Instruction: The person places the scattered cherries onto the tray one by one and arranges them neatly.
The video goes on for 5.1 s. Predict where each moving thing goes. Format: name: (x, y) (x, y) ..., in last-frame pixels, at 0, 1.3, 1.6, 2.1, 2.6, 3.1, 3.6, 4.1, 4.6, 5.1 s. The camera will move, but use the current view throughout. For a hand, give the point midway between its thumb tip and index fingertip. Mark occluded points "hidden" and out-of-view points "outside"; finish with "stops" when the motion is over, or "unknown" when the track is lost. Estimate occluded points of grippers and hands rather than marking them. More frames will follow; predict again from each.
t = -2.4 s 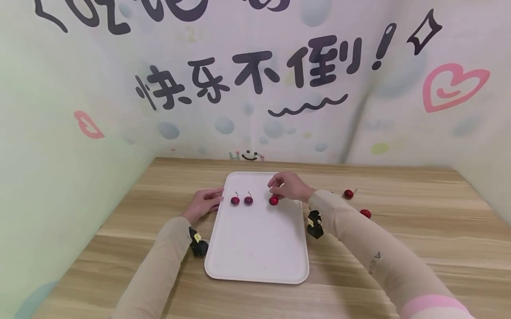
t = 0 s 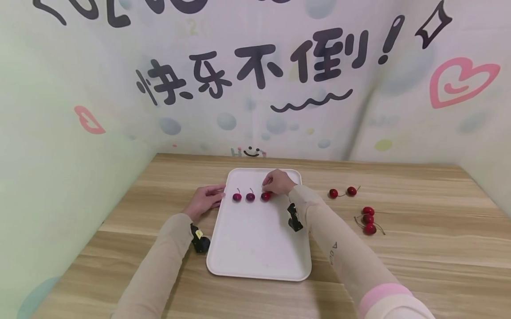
right hand: (262, 188) (263, 190) (263, 190) (265, 188) (277, 183) (310, 187) (342, 193) (360, 200) (362, 204) (363, 197)

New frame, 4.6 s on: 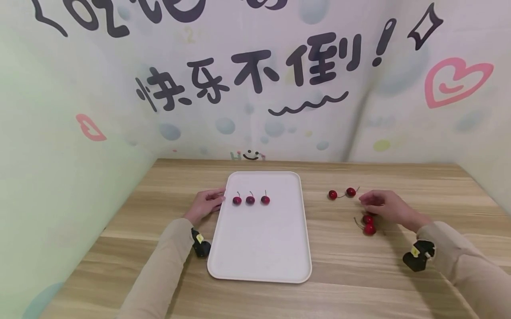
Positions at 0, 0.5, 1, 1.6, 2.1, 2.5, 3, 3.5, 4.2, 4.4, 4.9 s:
red cherry with stem: (369, 211) (371, 210) (372, 209) (371, 209) (372, 210) (369, 210) (366, 207) (353, 205) (323, 204) (311, 201) (290, 201)
right hand: (361, 204) (362, 198) (365, 195) (364, 198) (361, 199) (360, 198) (360, 196) (348, 193) (318, 192) (308, 190) (286, 188)

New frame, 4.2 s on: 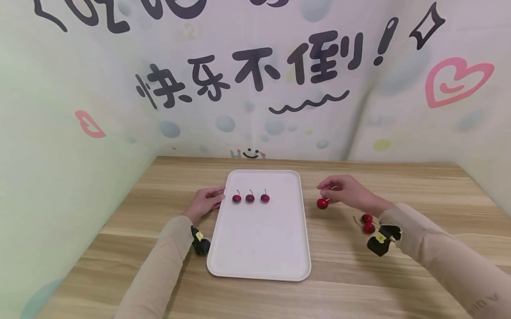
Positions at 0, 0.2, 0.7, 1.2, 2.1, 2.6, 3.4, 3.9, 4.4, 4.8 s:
red cherry with stem: (323, 203) (311, 200) (290, 199) (283, 196) (284, 199) (282, 198) stops
right hand: (318, 191) (308, 189) (286, 187) (279, 186) (278, 190) stops

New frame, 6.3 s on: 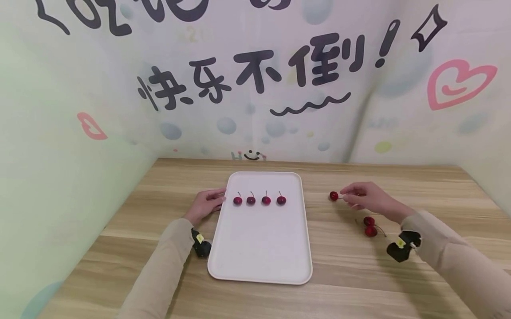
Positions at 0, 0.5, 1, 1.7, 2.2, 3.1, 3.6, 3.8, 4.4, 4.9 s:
red cherry with stem: (369, 222) (369, 222) (369, 222) (368, 220) (366, 221) (362, 220) (362, 219) (362, 217) (358, 215) (356, 212)
right hand: (341, 195) (362, 204) (370, 216) (370, 220) (368, 222) (368, 223) (366, 217) (365, 213) (360, 208) (358, 205)

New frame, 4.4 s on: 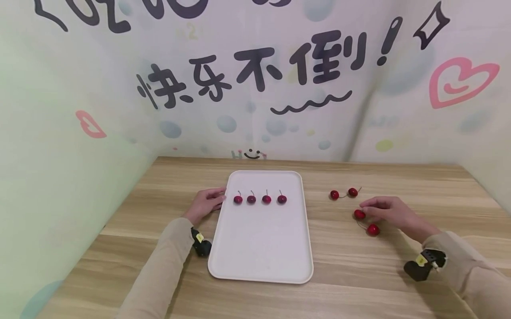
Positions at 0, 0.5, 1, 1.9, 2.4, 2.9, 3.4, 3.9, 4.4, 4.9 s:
red cherry with stem: (359, 214) (358, 211) (353, 215) (319, 210) (302, 208) (290, 213) (270, 219) (247, 222) (236, 230) (235, 228)
right hand: (361, 207) (359, 204) (351, 205) (321, 203) (304, 202) (285, 203) (266, 209) (243, 210) (234, 218) (234, 219)

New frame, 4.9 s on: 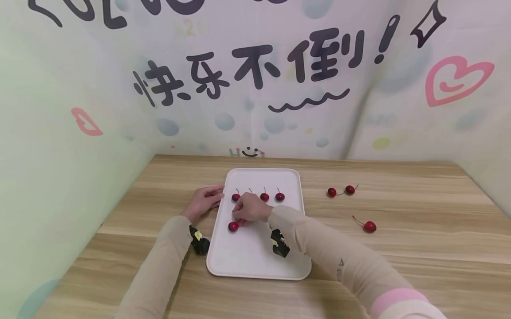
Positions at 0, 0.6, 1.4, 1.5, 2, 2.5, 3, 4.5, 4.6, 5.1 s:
right hand: (232, 217) (232, 216) (232, 216) (233, 216) (252, 216) (305, 198) (343, 200) (350, 220) stops

